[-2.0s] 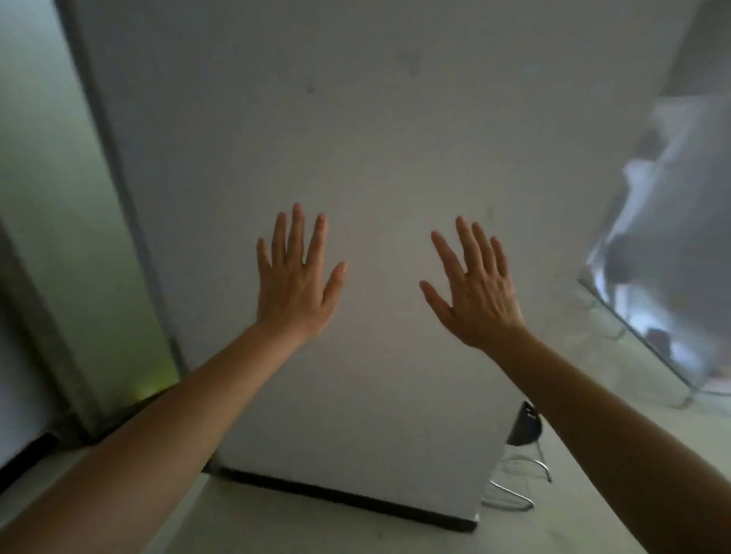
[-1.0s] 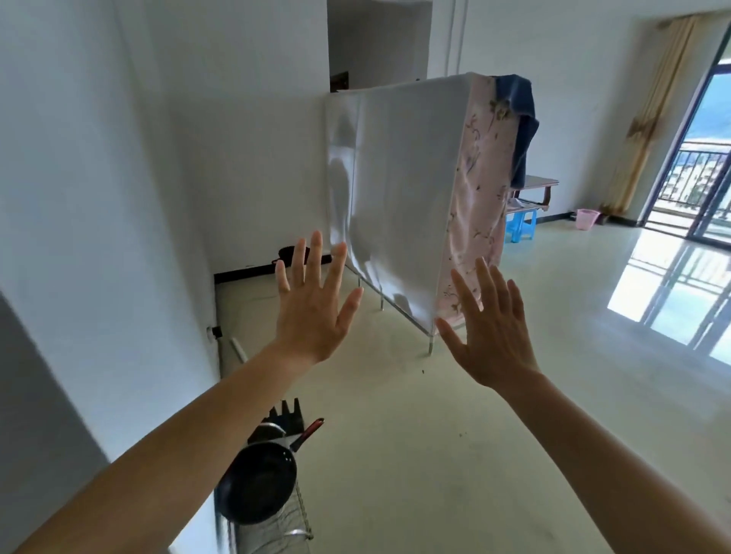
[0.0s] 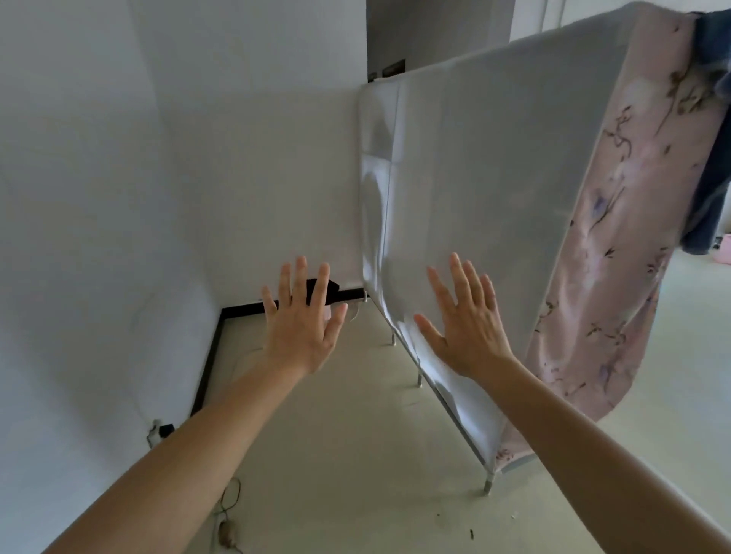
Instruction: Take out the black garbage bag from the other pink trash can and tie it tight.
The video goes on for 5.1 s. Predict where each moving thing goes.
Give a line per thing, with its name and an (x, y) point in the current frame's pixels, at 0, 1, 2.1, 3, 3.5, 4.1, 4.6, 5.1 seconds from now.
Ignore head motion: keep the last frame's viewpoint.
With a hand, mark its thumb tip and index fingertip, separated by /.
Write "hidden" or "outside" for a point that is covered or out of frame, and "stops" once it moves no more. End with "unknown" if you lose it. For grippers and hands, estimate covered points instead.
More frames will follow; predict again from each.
black garbage bag: (322, 290) (322, 290) (322, 290) (322, 290) (312, 292) (307, 289) (306, 287) (311, 282)
left hand: (341, 305)/(320, 268) (303, 201)/(293, 190) (289, 197)/(284, 195) (296, 257)/(291, 260) (287, 292)/(285, 306) (284, 282)/(288, 285) (299, 267)/(300, 270) (302, 264)/(300, 263)
right hand: (419, 316)/(435, 269) (330, 205)/(334, 191) (309, 200)/(314, 196) (321, 251)/(328, 252) (323, 283)/(335, 286) (319, 285)/(321, 286) (316, 287)/(318, 287) (320, 269)/(323, 270)

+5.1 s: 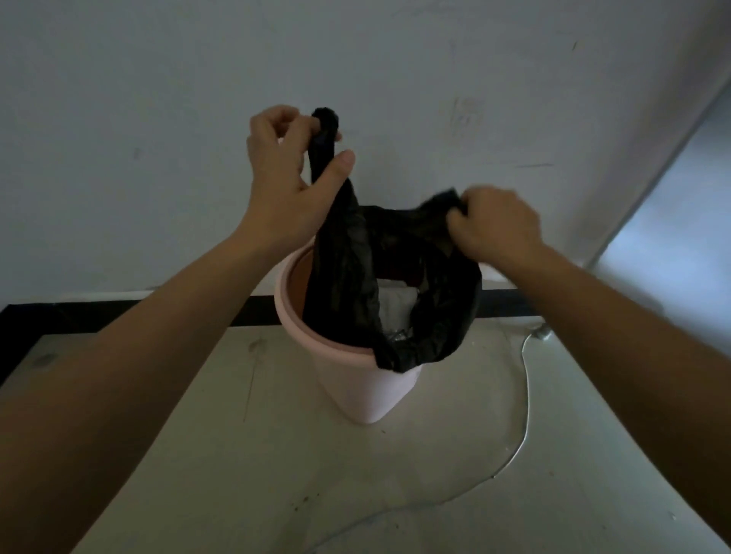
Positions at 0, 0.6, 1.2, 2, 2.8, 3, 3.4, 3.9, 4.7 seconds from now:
black garbage bag: (386, 286) (381, 285) (369, 294) (281, 80) (194, 432) (203, 440) (207, 428) (209, 435) (209, 419)
left hand: (344, 155)/(333, 142) (308, 163)/(276, 177) (309, 236)/(320, 244) outside (110, 300)/(123, 321) (153, 312)/(149, 311) (149, 345)/(127, 344) (179, 352)/(161, 383) (165, 330)/(177, 333)
right hand: (455, 204)/(468, 211) (482, 154)/(520, 152) (381, 253)/(392, 252) outside (192, 336)/(210, 360) (166, 361)/(182, 373) (230, 355)/(222, 367) (193, 383)/(215, 397) (215, 308)/(216, 319)

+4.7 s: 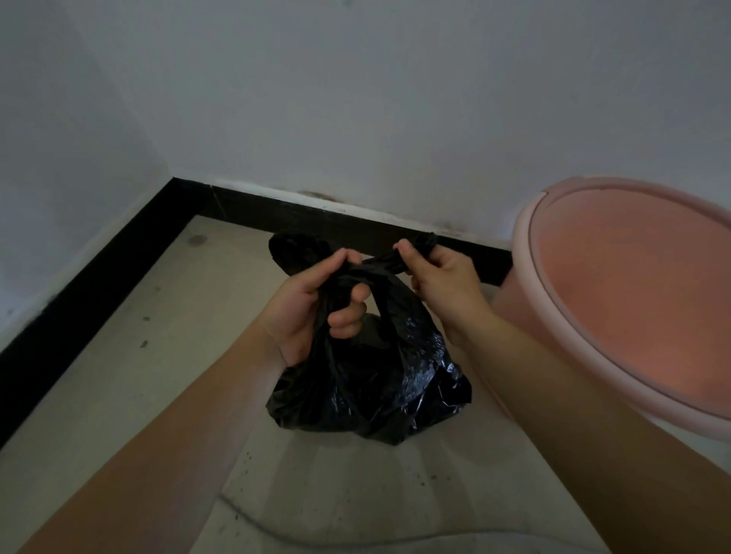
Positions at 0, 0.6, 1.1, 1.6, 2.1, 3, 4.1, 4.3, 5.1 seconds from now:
black garbage bag: (369, 371) (349, 363) (352, 361) (355, 367) (354, 347) (347, 323) (351, 342) (350, 351) (368, 369)
left hand: (349, 256)/(365, 264) (338, 263)/(304, 261) (337, 275)/(338, 273) (331, 279)/(314, 272) (245, 270)/(255, 297) (301, 260)/(299, 266) (294, 255)/(318, 270) (312, 267)/(313, 268) (315, 275)/(334, 292)
right hand: (401, 241)/(395, 254) (374, 308)/(368, 283) (377, 293)/(369, 284) (357, 288)/(354, 292) (438, 256)/(422, 267) (379, 249)/(378, 254) (377, 283)/(377, 276) (387, 277)/(374, 283) (359, 322)/(361, 313)

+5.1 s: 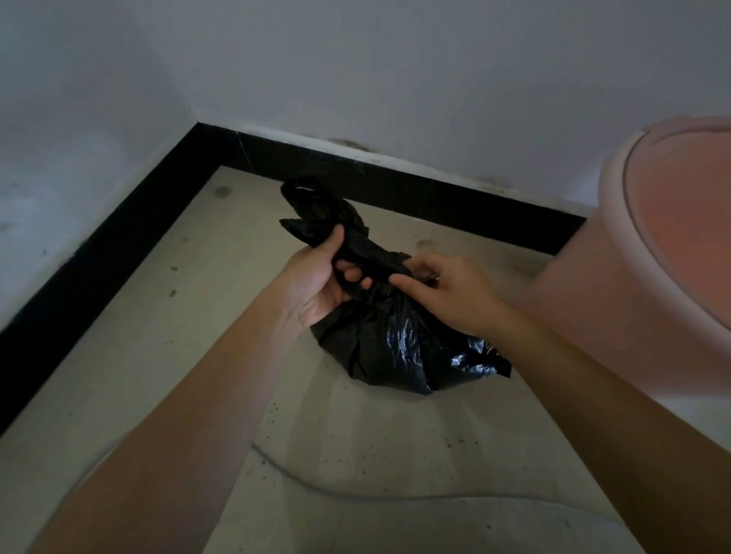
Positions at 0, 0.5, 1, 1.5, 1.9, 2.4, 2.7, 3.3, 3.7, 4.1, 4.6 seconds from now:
black garbage bag: (400, 327) (402, 334) (404, 349) (404, 333) (378, 314) (396, 320) (388, 328) (385, 325) (391, 311) stops
left hand: (348, 224)/(367, 245) (374, 247)/(374, 267) (374, 251)/(399, 261) (374, 259)/(393, 267) (361, 274)/(323, 263) (375, 293)/(349, 267) (356, 268)/(344, 254) (355, 255)/(369, 246) (366, 265)/(357, 252) (368, 273)/(373, 249) (372, 259)/(372, 260)
right hand: (393, 276)/(395, 268) (412, 227)/(400, 248) (451, 208)/(436, 192) (450, 200)/(441, 184) (426, 272)/(408, 253) (407, 288)/(383, 243) (404, 289)/(399, 277) (402, 277)/(407, 298) (399, 282)/(421, 290) (408, 282)/(427, 290) (409, 286)/(426, 294)

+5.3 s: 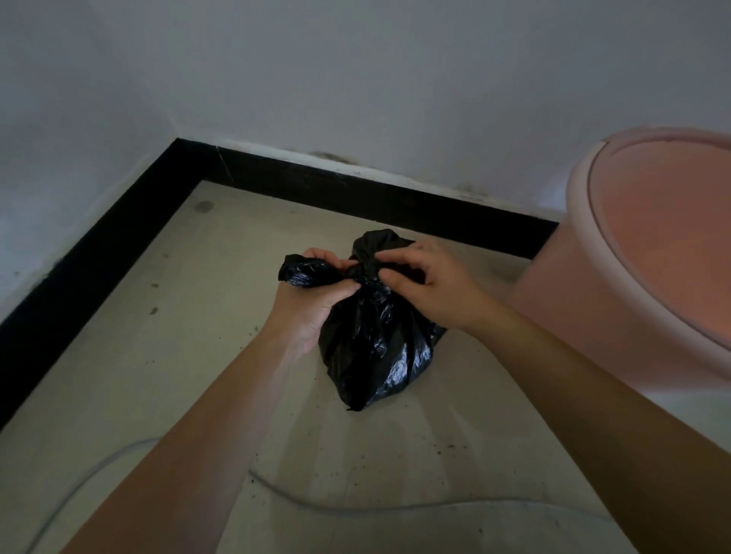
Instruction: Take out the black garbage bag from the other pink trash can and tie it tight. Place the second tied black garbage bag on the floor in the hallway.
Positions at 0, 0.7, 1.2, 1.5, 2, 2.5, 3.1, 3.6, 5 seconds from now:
black garbage bag: (378, 320) (386, 321) (396, 319) (393, 315) (393, 331) (426, 46) hidden hidden hidden
left hand: (359, 291)/(344, 270) (358, 288)/(337, 278) (325, 264)/(333, 261) (345, 261)/(326, 267) (359, 292)/(356, 284) outside unknown
right hand: (380, 272)/(373, 255) (434, 272)/(437, 265) (447, 282)/(449, 289) (438, 276)/(470, 266) (412, 318)/(448, 268) outside unknown

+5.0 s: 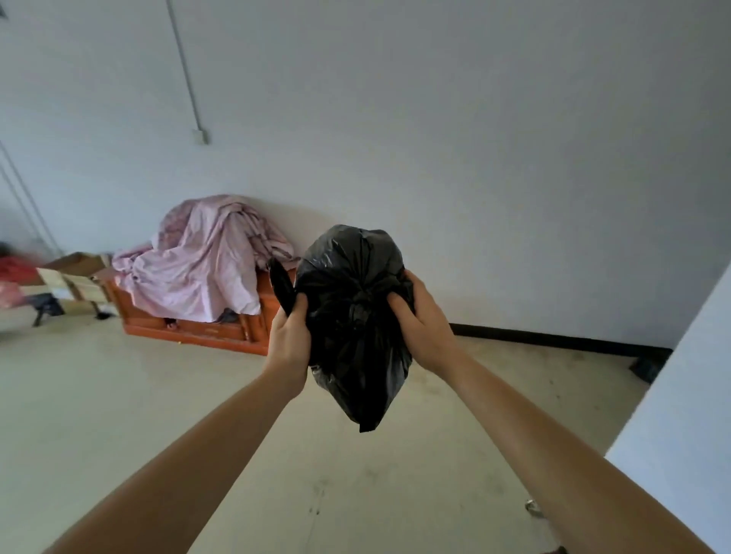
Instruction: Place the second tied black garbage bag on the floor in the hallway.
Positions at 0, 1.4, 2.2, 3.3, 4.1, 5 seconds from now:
black garbage bag: (355, 320) (42, 224) (177, 204) (429, 205) (582, 207) (668, 256)
left hand: (304, 294)/(317, 288) (2, 217)/(10, 214) (167, 191)/(174, 194) (430, 190)/(437, 197) (578, 193)/(583, 196) (658, 248)/(652, 249)
right hand: (390, 290)/(387, 267) (54, 206)/(47, 200) (186, 193)/(198, 192) (437, 198)/(446, 199) (601, 203)/(603, 199) (688, 260)/(690, 260)

